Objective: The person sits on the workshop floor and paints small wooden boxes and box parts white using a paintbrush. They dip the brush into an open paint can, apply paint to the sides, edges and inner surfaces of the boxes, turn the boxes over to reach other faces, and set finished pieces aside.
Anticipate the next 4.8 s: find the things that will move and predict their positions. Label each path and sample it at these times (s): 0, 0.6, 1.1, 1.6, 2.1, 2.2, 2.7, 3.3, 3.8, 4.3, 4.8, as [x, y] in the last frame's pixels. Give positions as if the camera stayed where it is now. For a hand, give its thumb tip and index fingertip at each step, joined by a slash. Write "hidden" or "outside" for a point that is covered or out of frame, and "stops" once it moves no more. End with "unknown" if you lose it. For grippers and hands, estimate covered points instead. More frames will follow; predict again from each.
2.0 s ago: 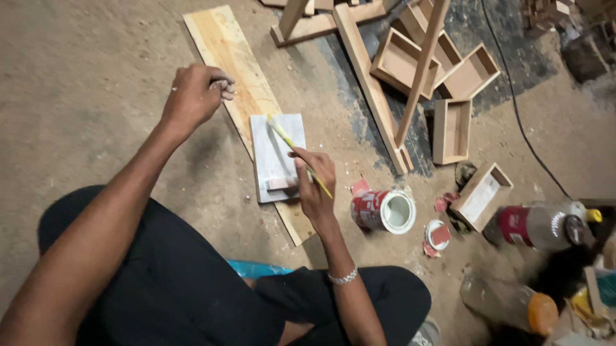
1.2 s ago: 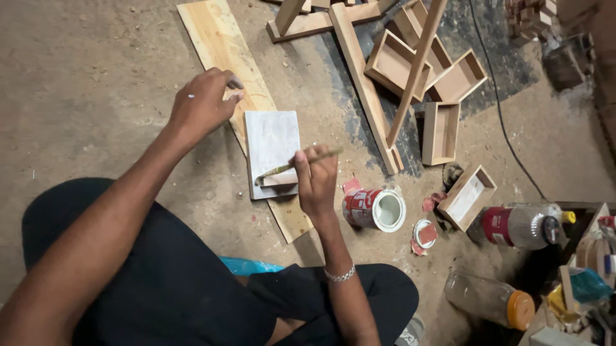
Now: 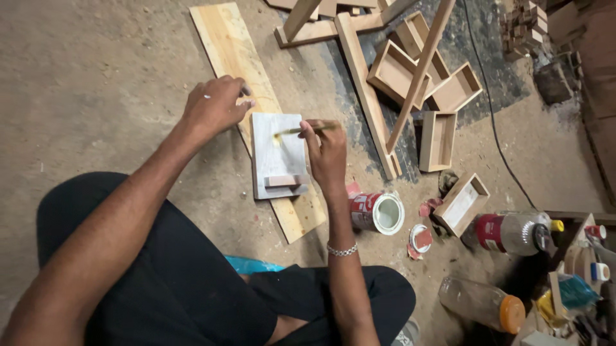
yellow-green paintbrush: [304, 131] [320, 135] [339, 169] [328, 166] [362, 222] [359, 234] [315, 240] [301, 237] [335, 236] [351, 228] [322, 225]
left hand: [252, 103]/[243, 93] [254, 111]/[246, 99] [256, 118]/[246, 105] [261, 127]/[252, 115] [268, 148]/[264, 134] [267, 149]/[264, 134] [263, 145]/[259, 129] [261, 146]/[255, 129] stops
right hand: [305, 126]/[304, 129] [322, 127]/[319, 131] [343, 164]/[336, 170] [328, 171]/[325, 165] [375, 229]/[365, 218] [363, 232]/[352, 222] [312, 240]/[312, 231] [303, 240]/[303, 233] [333, 230]/[334, 225] [348, 226]/[350, 219] [330, 224]/[323, 219]

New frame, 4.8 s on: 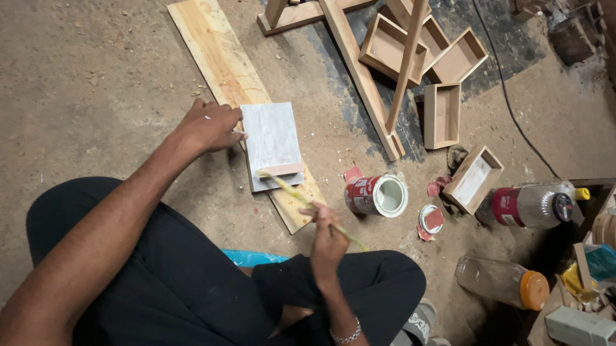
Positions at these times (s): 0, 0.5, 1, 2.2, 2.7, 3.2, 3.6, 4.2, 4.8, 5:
yellow-green paintbrush: [313, 209] [296, 225] [326, 226] [324, 223] [327, 216] [299, 220] [314, 229] [305, 226] [303, 226] [280, 225]
left hand: [245, 138]/[240, 122] [244, 140]/[241, 120] [245, 141]/[241, 119] [241, 142]/[238, 121] [240, 141]/[237, 120] [236, 140]/[231, 122] [238, 140]/[227, 125] stops
right hand: [321, 208]/[314, 203] [297, 226]/[293, 221] [320, 218]/[318, 214] [318, 223]/[318, 216] [324, 218]/[323, 210] [309, 224]/[299, 218] [314, 228]/[311, 222] [301, 226]/[301, 233] [298, 224]/[300, 217] [275, 230]/[272, 220]

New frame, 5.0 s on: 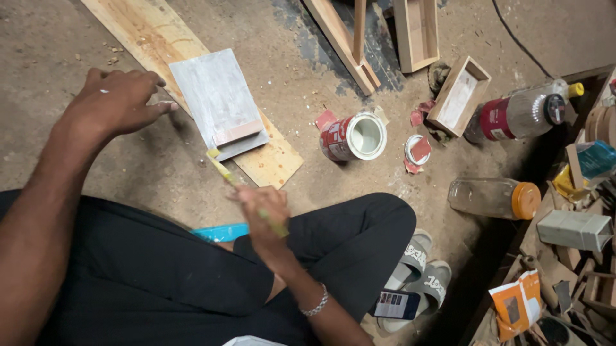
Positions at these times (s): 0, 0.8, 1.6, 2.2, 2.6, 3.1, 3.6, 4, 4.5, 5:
yellow-green paintbrush: [247, 192] [231, 203] [224, 162] [196, 207] [196, 193] [279, 113] [271, 78] [269, 78] [303, 97] [284, 181]
left hand: [174, 106]/[157, 90] [170, 108]/[153, 93] [172, 100]/[155, 84] [166, 97]/[146, 74] [163, 97]/[145, 78] [164, 102]/[146, 87] [165, 100]/[145, 83] [166, 102]/[147, 83] [176, 112]/[162, 95] [177, 118]/[170, 100]
right hand: [242, 199]/[237, 189] [242, 203]/[238, 201] [215, 162]/[214, 157] [181, 200]/[190, 202] [192, 198]/[188, 188] [288, 87]/[286, 109] [273, 64]/[276, 87] [263, 48]/[266, 72] [301, 86]/[305, 94] [289, 184]/[291, 177]

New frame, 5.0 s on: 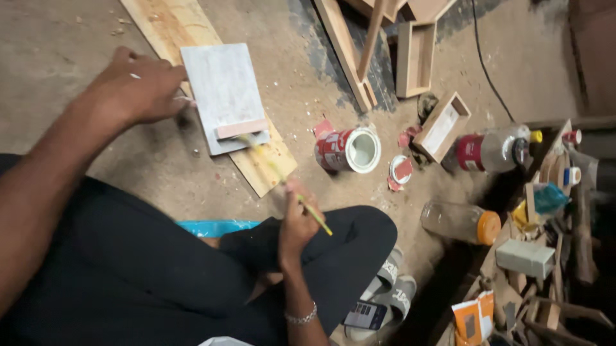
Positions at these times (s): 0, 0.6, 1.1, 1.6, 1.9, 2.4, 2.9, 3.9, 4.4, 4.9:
yellow-green paintbrush: [287, 184] [285, 201] [263, 205] [282, 197] [231, 201] [240, 199] [242, 202] [324, 150] [275, 167] [296, 119]
left hand: [185, 105]/[180, 84] [182, 105]/[165, 85] [185, 106]/[166, 85] [177, 99]/[163, 84] [175, 69]/[168, 56] [178, 50]/[169, 53] [180, 64]/[173, 53] [190, 67]/[177, 54] [196, 71]/[182, 57] [194, 71]/[181, 59]
right hand: [292, 187]/[294, 180] [293, 207]/[285, 192] [278, 216]/[267, 199] [289, 215]/[282, 197] [263, 218]/[249, 203] [261, 220]/[246, 202] [265, 221]/[251, 202] [316, 157]/[321, 139] [275, 170]/[273, 157] [312, 113]/[304, 115]

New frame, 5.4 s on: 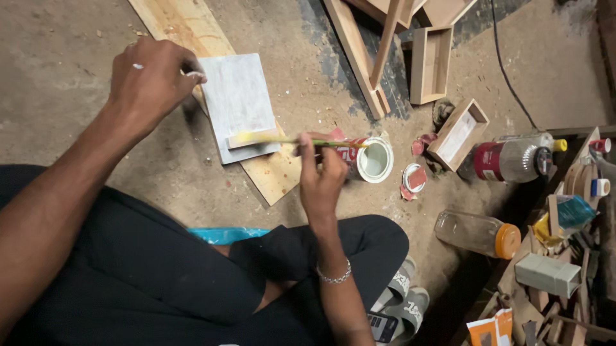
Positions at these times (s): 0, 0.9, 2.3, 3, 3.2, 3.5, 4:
yellow-green paintbrush: [300, 141] [318, 153] [302, 157] [352, 143] [360, 142] [363, 143] [370, 141]
white-painted wooden box with block handle: [239, 108] [239, 108] [238, 110] [245, 102] [244, 101] [254, 94] [262, 61]
left hand: [200, 77]/[196, 71] [206, 78]/[193, 70] [216, 76]/[225, 114] [217, 76]/[225, 108] [209, 81]/[224, 100] [221, 96]/[235, 97] [233, 79]/[240, 74]
right hand: [308, 138]/[306, 135] [314, 148]/[312, 146] [311, 152]/[303, 154] [357, 140]/[349, 141] [366, 139]/[358, 141] [370, 139]/[361, 142] [378, 139]/[368, 140]

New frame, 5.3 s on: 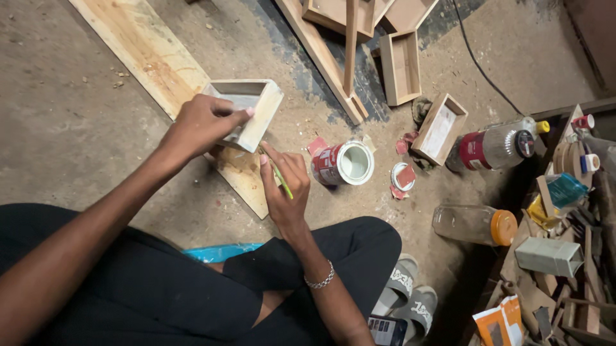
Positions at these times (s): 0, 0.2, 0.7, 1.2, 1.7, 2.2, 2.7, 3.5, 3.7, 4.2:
yellow-green paintbrush: [273, 167] [278, 167] [277, 154] [271, 154] [261, 172] [256, 146] [252, 156] [266, 163] [263, 159] [257, 151]
white-painted wooden box with block handle: [244, 112] [247, 113] [215, 98] [223, 107] [217, 108] [215, 108] [215, 107] [216, 109] [205, 102] [206, 103]
left hand: [246, 115]/[238, 123] [252, 117]/[244, 123] [198, 108]/[202, 100] [204, 117]/[210, 114] [200, 117]/[204, 118] [200, 117]/[199, 117] [199, 116]/[200, 118] [201, 118]/[200, 117] [197, 116]/[197, 118] [196, 117]/[196, 119]
right hand: [262, 160]/[264, 142] [267, 158]/[269, 142] [275, 157]/[277, 142] [269, 158]/[272, 141] [261, 176]/[259, 168] [255, 156]/[253, 141] [252, 169]/[250, 153] [265, 165]/[262, 156] [263, 160]/[261, 147] [257, 165]/[254, 150]

